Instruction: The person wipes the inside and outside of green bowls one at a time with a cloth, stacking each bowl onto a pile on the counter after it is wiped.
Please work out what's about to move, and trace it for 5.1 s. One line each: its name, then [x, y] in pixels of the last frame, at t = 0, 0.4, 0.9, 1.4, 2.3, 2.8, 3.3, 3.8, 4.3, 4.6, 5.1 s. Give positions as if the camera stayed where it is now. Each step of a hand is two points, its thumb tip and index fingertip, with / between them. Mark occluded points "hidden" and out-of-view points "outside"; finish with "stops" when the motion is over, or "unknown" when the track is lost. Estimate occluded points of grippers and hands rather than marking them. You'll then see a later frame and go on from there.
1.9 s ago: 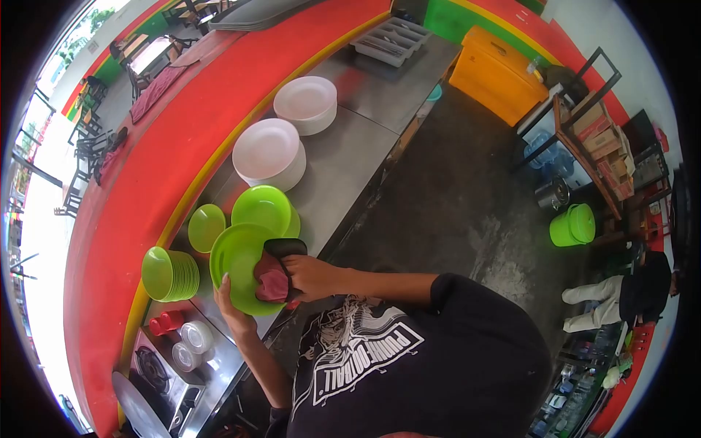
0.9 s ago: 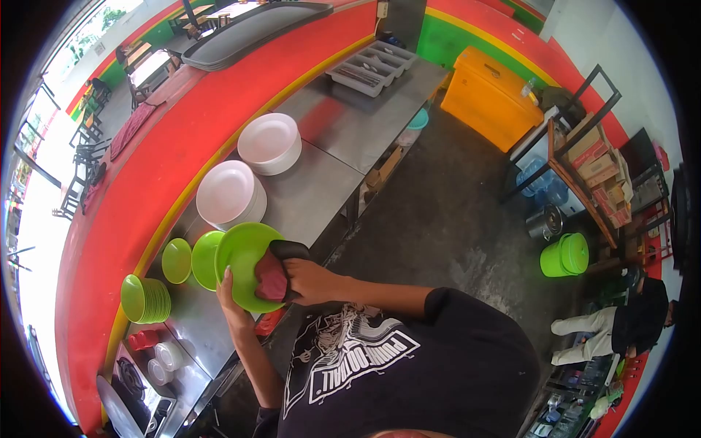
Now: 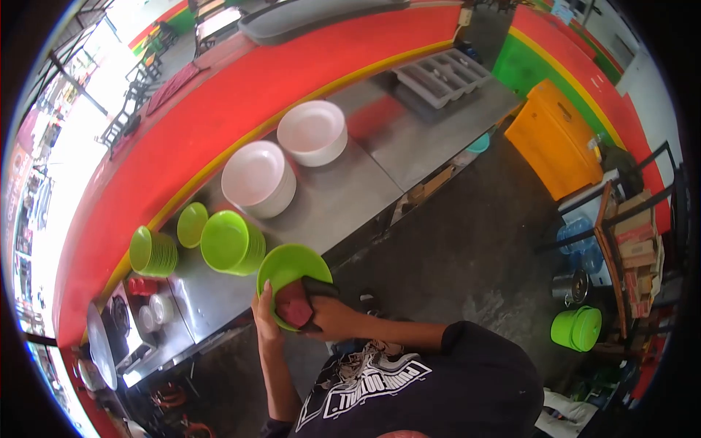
pink and black cloth: [297, 302] [302, 308] [272, 332] [269, 329] [289, 348] [289, 365] [282, 426] [289, 436] [285, 421] [290, 395] [248, 316]
green plastic bowl: [292, 284] [300, 287] [271, 301] [248, 313] [272, 330] [274, 351] [264, 420] [273, 426] [267, 413] [265, 387] [257, 334]
left hand: [267, 285]/[279, 274] [276, 286]/[283, 277] [244, 303]/[252, 292] [228, 334]/[227, 318] [255, 354]/[246, 334] [243, 363]/[249, 345] [238, 436]/[241, 423] outside/[251, 431] [240, 428]/[248, 414] [226, 395]/[237, 376] [217, 320]/[242, 323]
right hand: [305, 333]/[295, 313] [303, 336]/[286, 316] [288, 368]/[272, 345] [287, 351]/[270, 340] [309, 371]/[293, 358] [307, 395]/[289, 372] [300, 435]/[285, 432] outside [304, 433]/[289, 427] [289, 408]/[275, 393] [255, 334]/[239, 312]

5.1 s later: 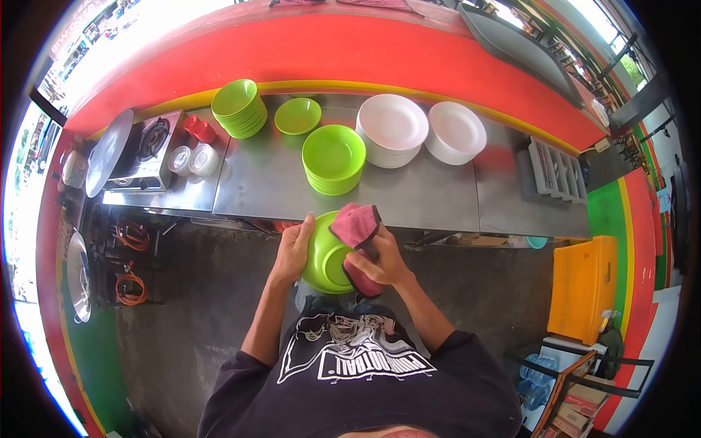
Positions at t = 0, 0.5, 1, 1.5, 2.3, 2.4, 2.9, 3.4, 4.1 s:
pink and black cloth: [357, 235] [342, 177] [349, 137] [374, 183] [368, 171] [367, 170] [353, 206] [339, 210] [359, 214]
green plastic bowl: [332, 254] [309, 152] [316, 134] [332, 151] [334, 146] [332, 146] [334, 152] stops
green plastic bowl: [298, 115] [298, 115] [298, 115] [298, 115] [298, 115] [298, 115] [298, 115] [299, 118] [283, 126]
left hand: [309, 216]/[328, 235] [279, 130]/[297, 136] [320, 126]/[312, 150] [316, 127]/[323, 117] [313, 143]/[327, 129] [311, 145]/[325, 129] [290, 132]/[285, 134] [293, 132]/[291, 127] [274, 124]/[269, 117]
right hand: [349, 255]/[350, 226] [313, 189]/[325, 169] [339, 128]/[347, 134] [361, 180]/[369, 175] [355, 170]/[361, 168] [353, 168]/[361, 166] [366, 197]/[368, 198] [358, 204]/[359, 204] [382, 211]/[378, 206]

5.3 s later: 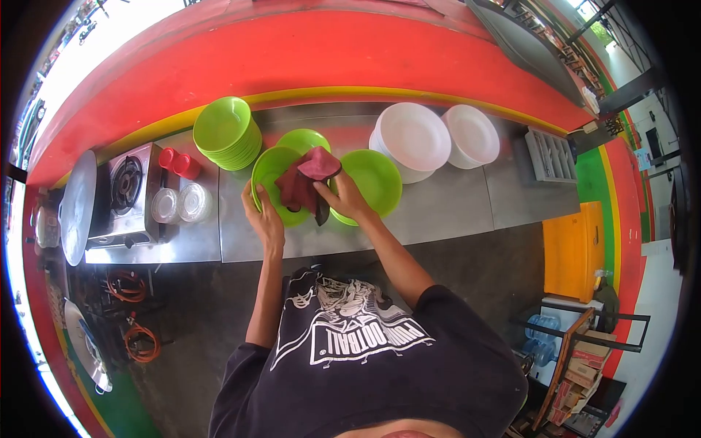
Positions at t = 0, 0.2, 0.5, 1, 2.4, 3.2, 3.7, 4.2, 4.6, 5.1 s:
pink and black cloth: [307, 178] [292, 184] [276, 200] [311, 269] [346, 368] [358, 362] [358, 353] [355, 353] [346, 348] [363, 356]
green plastic bowl: [282, 186] [271, 191] [272, 208] [325, 258] [351, 357] [353, 362] [356, 348] [344, 348] [352, 336] [370, 338]
left hand: [258, 185]/[255, 179] [244, 189]/[249, 185] [235, 204]/[246, 199] [276, 258]/[291, 243] [334, 369]/[322, 346] [340, 376]/[330, 353] [337, 355]/[336, 333] [321, 349]/[325, 329] [331, 338]/[330, 320] [347, 334]/[349, 317]
right hand: [315, 186]/[319, 158] [292, 203]/[290, 176] [266, 233]/[268, 212] [310, 304]/[305, 281] [349, 386]/[340, 378] [364, 375]/[356, 367] [364, 368]/[358, 357] [358, 379]/[346, 351] [352, 372]/[339, 342] [367, 384]/[352, 352]

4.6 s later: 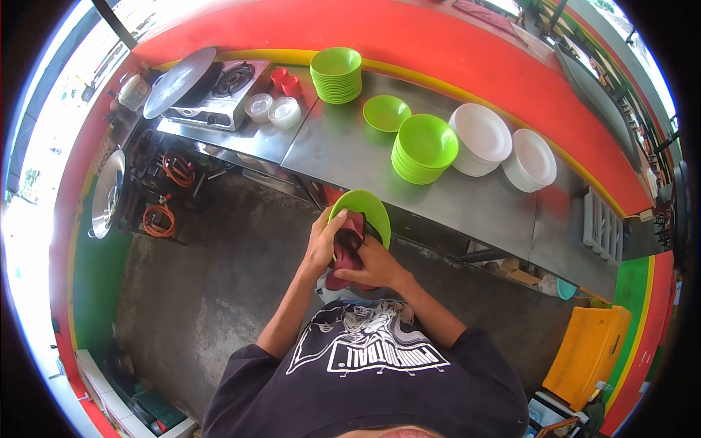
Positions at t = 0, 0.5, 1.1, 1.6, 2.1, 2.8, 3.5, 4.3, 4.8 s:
pink and black cloth: [347, 246] [359, 256] [373, 256] [369, 256] [371, 251] [378, 268] [411, 272] [395, 253] [436, 235]
green plastic bowl: [360, 226] [375, 232] [364, 230] [366, 229] [376, 225] [373, 234] [386, 229] [371, 255] [389, 247]
left hand: [342, 212]/[350, 205] [358, 215]/[367, 214] [342, 204]/[360, 206] [350, 220]/[361, 210] [364, 219]/[369, 207] [358, 218]/[368, 212] [362, 206]/[369, 214] [373, 219]/[381, 242] [372, 226]/[381, 229]
right hand: [338, 274]/[344, 240] [346, 289]/[351, 250] [377, 275]/[370, 253] [366, 275]/[366, 251] [367, 276]/[371, 242] [380, 279]/[375, 257] [402, 265]/[405, 245] [393, 276]/[390, 251] [427, 235]/[424, 227]

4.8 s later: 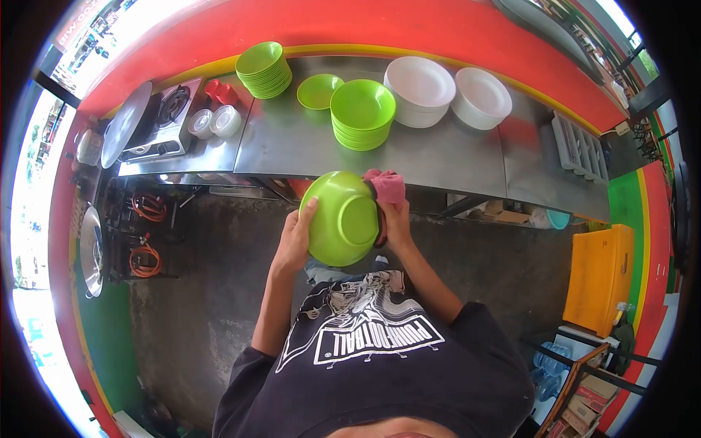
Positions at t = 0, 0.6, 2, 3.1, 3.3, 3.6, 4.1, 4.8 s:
pink and black cloth: [386, 193] [369, 209] [316, 141] [388, 101] [388, 102] [401, 102] [385, 146] [255, 126]
green plastic bowl: [340, 218] [326, 218] [276, 154] [360, 101] stops
green plastic bowl: [320, 91] [320, 91] [320, 91] [320, 91] [320, 91] [320, 91] [317, 93] [243, 108]
left hand: [311, 201]/[326, 203] [281, 192]/[312, 197] [237, 137]/[244, 164] [333, 94]/[333, 74] [333, 100]/[334, 82] [325, 95]/[323, 85] [303, 99]/[303, 97] [227, 98]/[239, 99]
right hand: [375, 196]/[371, 189] [356, 234]/[353, 205] [312, 133]/[305, 130] [382, 100]/[391, 96] [383, 101]/[394, 96] [402, 96]/[405, 95] [391, 138]/[399, 136] [241, 143]/[247, 132]

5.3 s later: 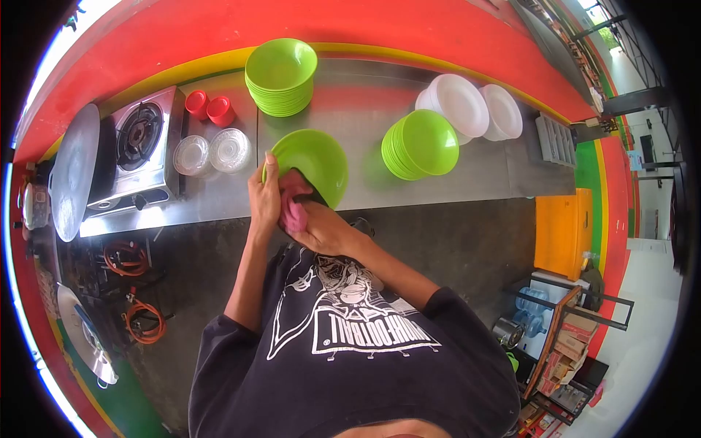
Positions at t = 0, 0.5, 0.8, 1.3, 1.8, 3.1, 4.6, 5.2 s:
pink and black cloth: [295, 200] [298, 204] [316, 198] [332, 217] [356, 219] [334, 206] [328, 203] [333, 208]
green plastic bowl: [308, 173] [308, 168] [302, 176] [334, 190] [365, 186] [358, 177] [355, 174] [350, 166]
left hand: [272, 153]/[295, 157] [290, 166]/[303, 154] [280, 162]/[288, 150] [323, 184]/[320, 167] [360, 182]/[344, 162] [344, 168]/[352, 157] [332, 152]/[346, 156] [328, 163]/[333, 153]
right hand: [292, 233]/[288, 214] [296, 224]/[297, 209] [314, 223]/[312, 205] [325, 240]/[331, 223] [346, 233]/[355, 215] [331, 230]/[334, 214] [318, 240]/[323, 209] [334, 225]/[335, 203]

